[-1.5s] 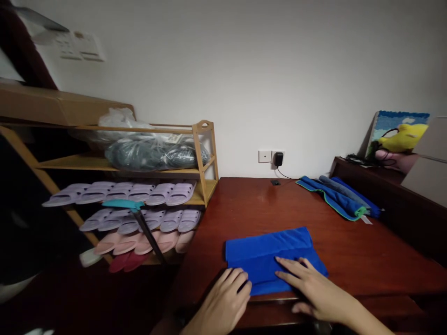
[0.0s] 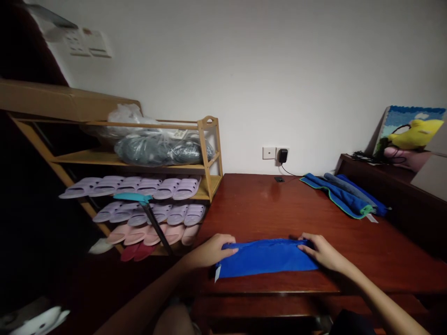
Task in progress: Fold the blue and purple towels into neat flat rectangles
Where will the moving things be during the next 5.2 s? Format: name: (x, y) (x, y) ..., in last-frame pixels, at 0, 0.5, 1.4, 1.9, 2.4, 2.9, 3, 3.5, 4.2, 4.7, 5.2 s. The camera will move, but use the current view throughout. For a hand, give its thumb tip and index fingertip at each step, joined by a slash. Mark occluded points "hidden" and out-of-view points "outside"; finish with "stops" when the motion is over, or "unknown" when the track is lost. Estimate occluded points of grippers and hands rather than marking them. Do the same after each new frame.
plain blue towel: (267, 258) (269, 241) (325, 244) (329, 255) (324, 246) (306, 242) (303, 243) (291, 243) (278, 242) (282, 242) (286, 242)
left hand: (238, 249)/(231, 255) (239, 223)/(229, 233) (321, 207)/(320, 202) (342, 244)/(334, 228) (319, 232)/(319, 229) (246, 236)/(262, 235) (236, 238)/(253, 236) (207, 220)/(215, 220) (221, 221)/(227, 209) (211, 219)/(219, 207) (225, 228)/(226, 212)
right hand: (299, 244)/(298, 245) (304, 227)/(304, 234) (355, 266)/(367, 281) (331, 226)/(323, 216) (331, 230)/(321, 218) (347, 230)/(335, 220) (348, 230)/(336, 220) (358, 228)/(349, 220) (325, 218)/(327, 208) (332, 218)/(333, 208) (332, 215)/(335, 208)

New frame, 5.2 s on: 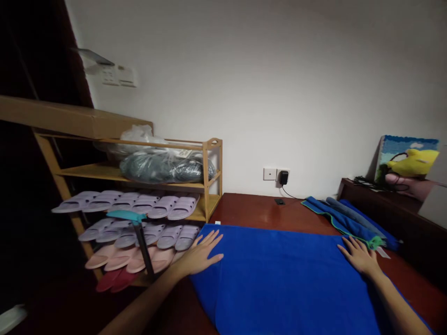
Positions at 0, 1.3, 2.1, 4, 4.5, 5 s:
plain blue towel: (288, 277) (277, 280) (279, 282) (279, 280) (279, 281) (283, 272)
left hand: (220, 256)/(223, 236) (152, 288)/(161, 286) (214, 252)/(217, 234) (280, 228)/(276, 230) (279, 230)/(276, 230) (277, 207)/(273, 207)
right hand: (339, 245)/(342, 237) (337, 244)/(341, 235) (353, 259)/(348, 246) unknown

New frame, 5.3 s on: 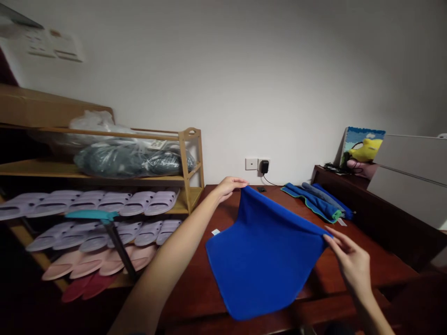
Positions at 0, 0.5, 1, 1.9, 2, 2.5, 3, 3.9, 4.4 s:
plain blue towel: (267, 247) (275, 237) (272, 217) (266, 196) (264, 195) (261, 204) (248, 269) (247, 266) (246, 267)
left hand: (248, 186)/(248, 184) (237, 180)/(238, 176) (230, 170)/(231, 172) (210, 147)/(201, 158) (207, 146)/(198, 157) (178, 144)/(173, 166) (192, 183)/(183, 199) (221, 222)/(222, 216) (230, 226)/(224, 216)
right hand: (325, 238)/(326, 230) (325, 196)/(323, 191) (322, 181)/(324, 174) (329, 160)/(326, 157) (330, 160)/(328, 158) (350, 160)/(347, 157) (314, 191)/(311, 192) (264, 218)/(264, 215) (256, 224)/(261, 214)

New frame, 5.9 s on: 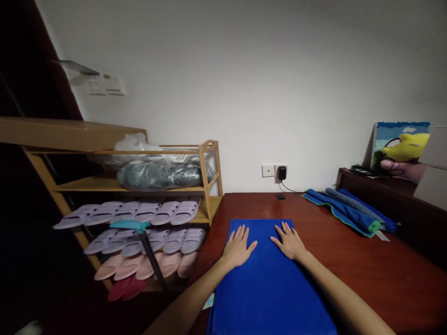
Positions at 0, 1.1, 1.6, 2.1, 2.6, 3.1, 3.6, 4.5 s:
plain blue towel: (265, 272) (259, 254) (257, 248) (251, 232) (245, 210) stops
left hand: (256, 240)/(248, 228) (250, 249)/(244, 234) (250, 256)/(244, 237) (245, 242)/(239, 228) (234, 237)/(232, 223) (236, 220)/(232, 212) (236, 210)/(230, 205) (241, 244)/(240, 229)
right hand: (271, 236)/(276, 225) (265, 246)/(271, 231) (262, 249)/(268, 234) unknown

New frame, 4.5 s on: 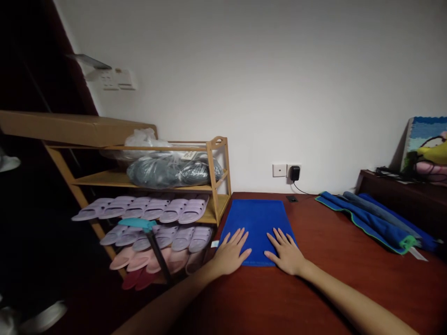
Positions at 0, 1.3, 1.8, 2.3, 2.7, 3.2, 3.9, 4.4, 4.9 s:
blue towel with green trim: (369, 221) (369, 221) (364, 214) (358, 221) (354, 235) (368, 276) (351, 306) (334, 311) (290, 292)
left hand: (250, 250)/(249, 233) (247, 227)/(246, 214) (256, 246)/(258, 229) (256, 247)/(259, 231) (257, 247)/(259, 231) (257, 246)/(259, 231) (322, 313)/(311, 294) (284, 303)/(276, 305) (252, 275)/(259, 270)
right hand: (266, 252)/(267, 233) (313, 236)/(311, 223) (393, 237)/(395, 229) (377, 239)/(383, 238) (377, 265)/(376, 246) (386, 327)/(384, 301) outside/(340, 333) outside/(316, 307) (314, 293)/(300, 269)

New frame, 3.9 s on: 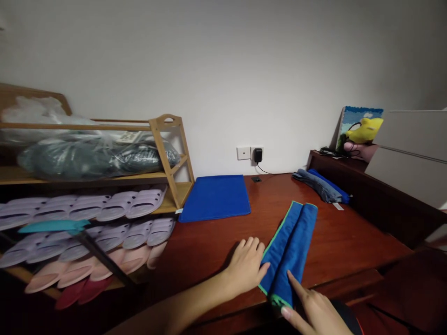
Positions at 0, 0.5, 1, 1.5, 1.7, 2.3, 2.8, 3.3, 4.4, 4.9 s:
blue towel with green trim: (291, 251) (278, 258) (245, 256) (247, 259) (248, 262) (255, 272) (254, 274) (260, 276) (263, 281) (259, 278)
left hand: (271, 263)/(265, 253) (243, 265)/(236, 269) (214, 251)/(221, 246) (248, 253)/(259, 238) (249, 253)/(259, 238) (245, 250)/(254, 235) unknown
right hand: (284, 311)/(284, 273) (277, 278)/(266, 259) (266, 251)/(257, 236) (265, 258)/(255, 248) (266, 261)/(256, 250) (287, 293)/(280, 285) (278, 278)/(270, 266) (309, 309)/(293, 298) (281, 219)/(284, 217) (277, 212)/(280, 215)

